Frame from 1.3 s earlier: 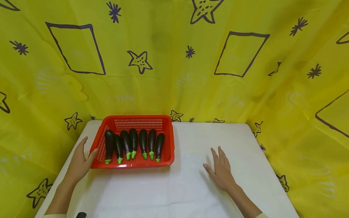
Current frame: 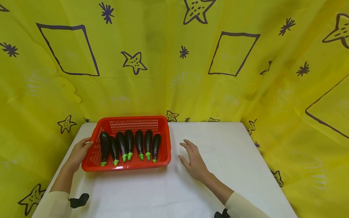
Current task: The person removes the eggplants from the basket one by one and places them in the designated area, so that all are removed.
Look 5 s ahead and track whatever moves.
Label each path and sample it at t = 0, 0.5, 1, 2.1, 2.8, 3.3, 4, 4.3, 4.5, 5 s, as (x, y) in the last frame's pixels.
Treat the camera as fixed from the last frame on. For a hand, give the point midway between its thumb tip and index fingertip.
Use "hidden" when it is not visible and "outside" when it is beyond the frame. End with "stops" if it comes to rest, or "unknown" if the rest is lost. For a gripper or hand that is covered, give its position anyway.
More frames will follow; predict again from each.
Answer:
dark purple eggplant: (156, 147) (156, 147) (156, 147) (156, 147) (155, 150) (155, 148) (151, 147) (150, 146) (151, 144) (161, 132)
right hand: (182, 150) (171, 143) (161, 138) (152, 136) (155, 141) (153, 137) (147, 141) (148, 138) (151, 134) (166, 122)

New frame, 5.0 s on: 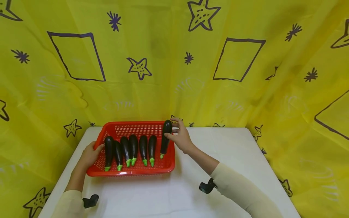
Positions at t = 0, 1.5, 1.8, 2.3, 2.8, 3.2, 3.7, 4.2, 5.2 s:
dark purple eggplant: (166, 137) (188, 150) (187, 150) (186, 149) (188, 150) (186, 149) stops
right hand: (170, 126) (192, 138) (192, 139) (191, 139) (189, 139) (188, 139) (189, 138) (189, 135) (166, 127)

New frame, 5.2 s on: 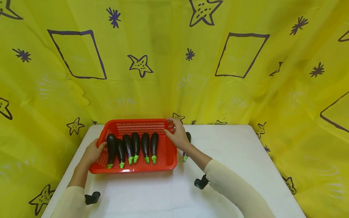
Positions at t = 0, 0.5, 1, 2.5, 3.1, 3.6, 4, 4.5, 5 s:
dark purple eggplant: (154, 147) (154, 147) (154, 147) (157, 148) (157, 149) (157, 148) (156, 145) (155, 142) (156, 138)
right hand: (168, 125) (157, 125) (155, 128) (155, 139) (154, 140) (154, 139) (154, 136) (154, 131) (155, 127)

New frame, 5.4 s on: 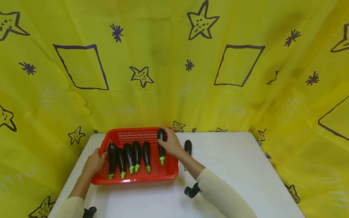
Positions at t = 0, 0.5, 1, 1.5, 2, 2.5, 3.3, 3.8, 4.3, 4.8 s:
dark purple eggplant: (161, 145) (166, 148) (173, 152) (182, 153) (192, 155) (196, 154) stops
right hand: (161, 134) (166, 136) (173, 138) (183, 140) (193, 143) (199, 143) (198, 143) (199, 142) (198, 138) (185, 136)

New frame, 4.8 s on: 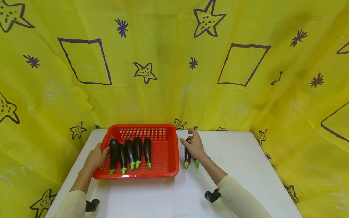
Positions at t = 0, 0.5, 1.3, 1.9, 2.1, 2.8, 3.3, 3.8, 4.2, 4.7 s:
right hand: (187, 134) (174, 136) (160, 135) (154, 134) (153, 135) (151, 137) (150, 142) (147, 145) (145, 148) (147, 148)

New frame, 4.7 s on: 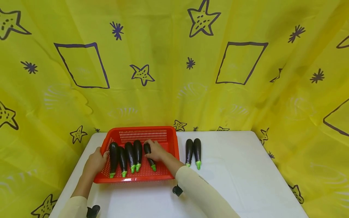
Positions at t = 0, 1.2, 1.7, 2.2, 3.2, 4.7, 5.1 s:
dark purple eggplant: (149, 156) (152, 154) (156, 153) (160, 154) (172, 160) stops
right hand: (146, 150) (150, 146) (154, 145) (158, 145) (171, 150) (174, 150) (175, 151)

